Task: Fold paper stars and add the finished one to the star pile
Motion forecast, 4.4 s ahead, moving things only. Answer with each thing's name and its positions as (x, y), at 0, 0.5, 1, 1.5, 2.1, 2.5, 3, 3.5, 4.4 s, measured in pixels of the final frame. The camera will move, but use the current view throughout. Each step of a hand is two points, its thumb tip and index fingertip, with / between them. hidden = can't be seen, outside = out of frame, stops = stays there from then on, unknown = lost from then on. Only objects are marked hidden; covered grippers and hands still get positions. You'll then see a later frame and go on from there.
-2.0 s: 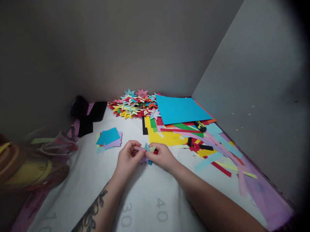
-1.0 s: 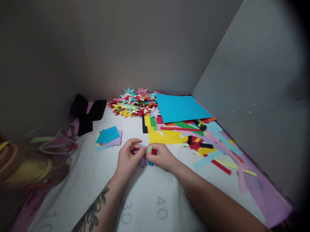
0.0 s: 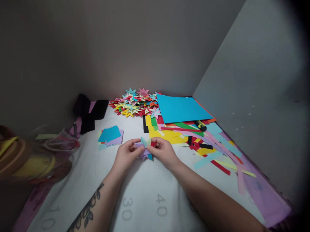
multicolored paper star: (146, 149) (142, 150) (144, 153) (152, 141) (148, 148) (147, 149) (147, 148) (148, 149) (147, 146)
left hand: (145, 147)/(141, 141) (141, 147)/(135, 140) (139, 144)/(139, 144) (143, 144)/(139, 139) (150, 150)/(148, 149) (148, 151)/(144, 145) (148, 151)/(143, 145) (144, 145)/(141, 147) (146, 149)/(139, 143)
right hand: (147, 147)/(149, 146) (155, 145)/(150, 138) (150, 153)/(143, 153) (152, 141)/(152, 143) (149, 150)/(151, 152) (150, 153)/(148, 153) (147, 153)/(146, 151) (149, 154)/(145, 152) (153, 157)/(147, 148)

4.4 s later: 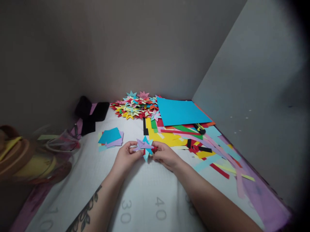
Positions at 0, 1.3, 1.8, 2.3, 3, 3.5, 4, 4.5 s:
left hand: (146, 150)/(139, 145) (150, 151)/(144, 146) (141, 145)/(135, 140) (147, 152)/(141, 141) (141, 156)/(141, 144) (145, 150)/(144, 149) (144, 155)/(151, 152) (144, 148)/(137, 143)
right hand: (153, 159)/(147, 150) (147, 153)/(144, 146) (148, 156)/(148, 136) (149, 148)/(150, 139) (152, 150)/(147, 151) (150, 145)/(151, 145) (150, 145)/(153, 148) (149, 147)/(151, 149)

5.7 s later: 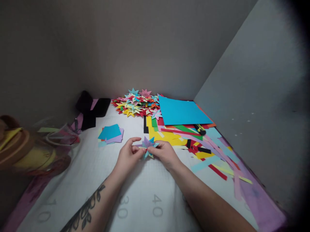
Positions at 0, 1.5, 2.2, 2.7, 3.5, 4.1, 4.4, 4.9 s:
left hand: (146, 149)/(141, 140) (146, 145)/(139, 136) (147, 148)/(139, 137) (144, 148)/(137, 137) (144, 145)/(141, 149) (149, 149)/(148, 149) (149, 150)/(147, 150) (146, 151)/(144, 151)
right hand: (148, 148)/(151, 152) (148, 147)/(150, 137) (149, 147)/(151, 137) (155, 150)/(143, 148) (148, 146)/(153, 152) (147, 146)/(148, 148) (148, 146)/(149, 147) (151, 148)/(151, 148)

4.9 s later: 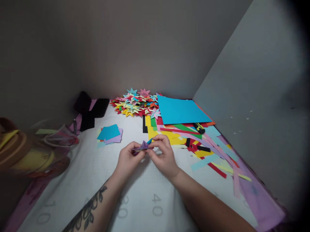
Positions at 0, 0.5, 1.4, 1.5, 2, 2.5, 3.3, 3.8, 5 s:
left hand: (145, 151)/(143, 151) (143, 151)/(142, 145) (142, 153)/(143, 145) (143, 153)/(143, 145) (143, 152)/(139, 142) (145, 152)/(139, 141) (148, 155)/(143, 143) (146, 148)/(138, 139) (145, 152)/(145, 149)
right hand: (150, 149)/(150, 148) (149, 149)/(147, 148) (150, 148)/(148, 151) (150, 148)/(148, 151) (148, 148)/(147, 149) (146, 151)/(145, 151) (150, 148)/(153, 141) (149, 147)/(152, 137) (150, 148)/(150, 151)

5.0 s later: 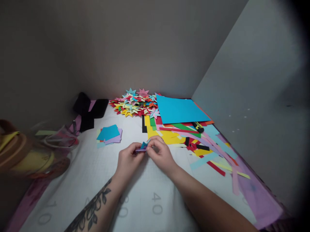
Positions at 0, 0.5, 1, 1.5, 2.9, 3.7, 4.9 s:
left hand: (144, 152)/(144, 149) (145, 152)/(145, 149) (144, 151)/(141, 144) (146, 153)/(143, 145) (144, 149)/(141, 144) stops

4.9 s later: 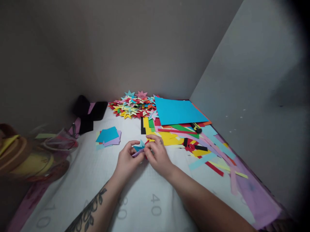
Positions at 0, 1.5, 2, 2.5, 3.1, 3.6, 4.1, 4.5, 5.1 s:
multicolored paper star: (141, 149) (141, 146) (135, 142) (132, 139) (133, 140) (134, 142) (135, 142) (133, 141) (135, 143)
left hand: (144, 152)/(140, 144) (143, 149)/(137, 140) (135, 144)/(131, 137) (134, 142)/(130, 136) (134, 142)/(130, 136) (135, 144)/(133, 138) (134, 145)/(132, 139) (133, 144)/(130, 137) (136, 145)/(131, 138)
right hand: (147, 148)/(145, 151) (147, 148)/(149, 137) (139, 144)/(142, 136) (139, 142)/(138, 138) (139, 141)/(135, 141) (140, 140)/(140, 144) (140, 142)/(142, 142) (139, 141)/(137, 142) (139, 141)/(139, 141)

